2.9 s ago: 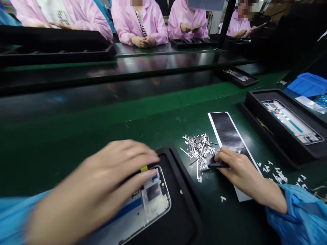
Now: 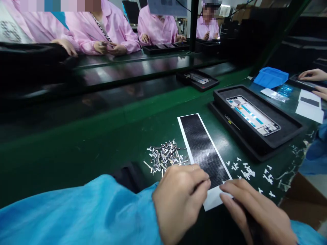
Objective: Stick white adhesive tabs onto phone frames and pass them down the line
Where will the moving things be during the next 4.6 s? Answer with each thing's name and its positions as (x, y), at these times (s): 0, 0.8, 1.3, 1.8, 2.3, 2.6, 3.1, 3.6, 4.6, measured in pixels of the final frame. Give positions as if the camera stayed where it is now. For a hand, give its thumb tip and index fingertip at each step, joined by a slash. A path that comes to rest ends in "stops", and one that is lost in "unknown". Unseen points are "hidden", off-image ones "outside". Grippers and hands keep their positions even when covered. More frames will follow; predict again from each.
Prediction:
black tweezers: (251, 221) (273, 192) (265, 186) (260, 183) (268, 185) (270, 190) stops
left hand: (207, 179)/(208, 198) (208, 187)/(212, 202) (216, 197)/(221, 205) (222, 197)/(220, 204) (218, 192)/(222, 204) (214, 190)/(224, 190) (214, 191)/(225, 192) stops
right hand: (223, 196)/(214, 194) (263, 192)/(253, 186) (239, 184)/(238, 183) (239, 181)/(238, 182) (246, 181)/(246, 181) (243, 183)/(243, 183) (239, 184)/(241, 183) (242, 184)/(242, 185) (240, 184)/(239, 184)

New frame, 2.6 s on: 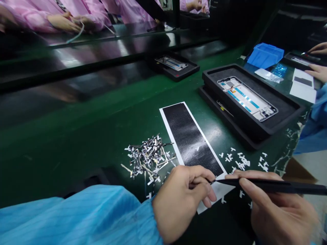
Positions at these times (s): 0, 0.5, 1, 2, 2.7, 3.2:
black tweezers: (271, 186) (266, 184) (268, 186) (268, 185) (281, 193) hidden
left hand: (207, 188)/(218, 186) (207, 189)/(220, 188) (206, 188)/(219, 187) (206, 189)/(219, 189) (209, 177)/(217, 186) unknown
right hand: (240, 179)/(240, 179) (235, 180)/(237, 178) (237, 179)/(238, 181) (236, 179)/(235, 179) (253, 184)/(250, 182) (185, 229)/outside

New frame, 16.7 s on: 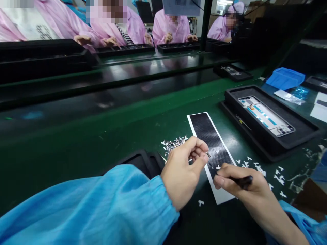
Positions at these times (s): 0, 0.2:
black tweezers: (238, 181) (248, 197)
left hand: (206, 155)/(209, 154) (220, 177)/(225, 189)
right hand: (215, 176)/(225, 195) (226, 185)/(236, 204)

